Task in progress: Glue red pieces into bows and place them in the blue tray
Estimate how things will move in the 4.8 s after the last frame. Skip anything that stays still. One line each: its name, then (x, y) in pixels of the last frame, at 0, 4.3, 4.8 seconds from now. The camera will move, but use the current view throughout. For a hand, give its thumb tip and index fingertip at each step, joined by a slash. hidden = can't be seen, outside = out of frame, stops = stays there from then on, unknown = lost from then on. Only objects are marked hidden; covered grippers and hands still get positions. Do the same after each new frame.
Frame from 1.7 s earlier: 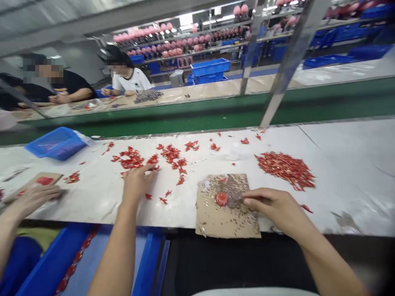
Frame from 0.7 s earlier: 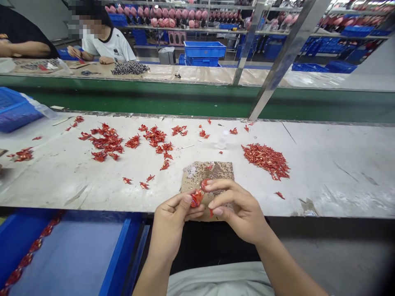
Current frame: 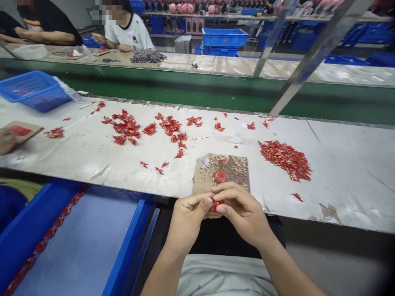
red plastic bow: (215, 204) (138, 173) (175, 193)
left hand: (213, 197)/(219, 192) (130, 172)/(135, 171) (172, 195)/(173, 188)

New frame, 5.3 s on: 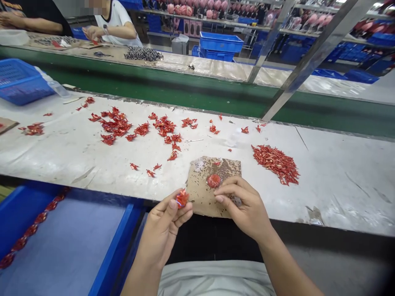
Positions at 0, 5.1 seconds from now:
left hand: (177, 198)/(180, 192) (123, 157)/(120, 157)
right hand: (218, 196)/(214, 195) (247, 182)/(250, 185)

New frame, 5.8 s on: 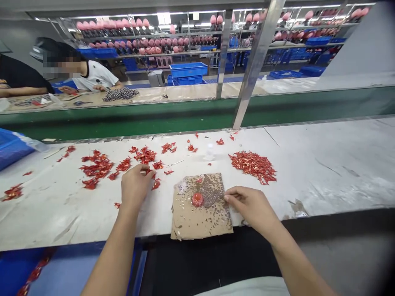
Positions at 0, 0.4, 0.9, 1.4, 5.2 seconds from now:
red plastic bow: hidden (133, 172) (138, 186) (189, 225) hidden
small red plastic piece: (225, 197) (198, 198) (198, 202) (195, 233) hidden
left hand: (153, 170)/(150, 169) (135, 175)/(132, 168) (134, 189)/(135, 183) (183, 225)/(186, 212) outside
right hand: (227, 196)/(224, 199) (200, 195)/(198, 199) (201, 200)/(198, 203) (197, 230)/(196, 231) unknown

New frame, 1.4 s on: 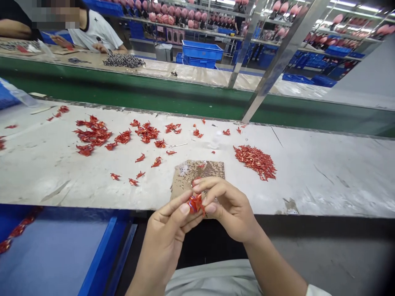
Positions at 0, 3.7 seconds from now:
left hand: (189, 202)/(191, 191) outside

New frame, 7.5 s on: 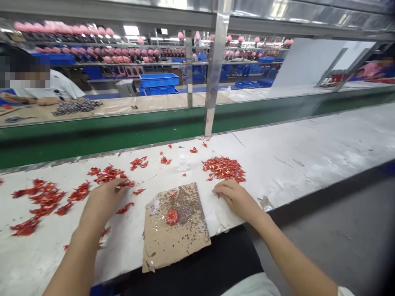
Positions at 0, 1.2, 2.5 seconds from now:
red plastic bow: (127, 183) (89, 268) (150, 256)
small red plastic piece: (217, 194) (208, 203) (153, 271)
left hand: (129, 185)/(128, 182) (89, 269)/(84, 264) (142, 257)/(158, 242)
right hand: (223, 191)/(214, 193) (208, 203)/(206, 204) (158, 264)/(151, 270)

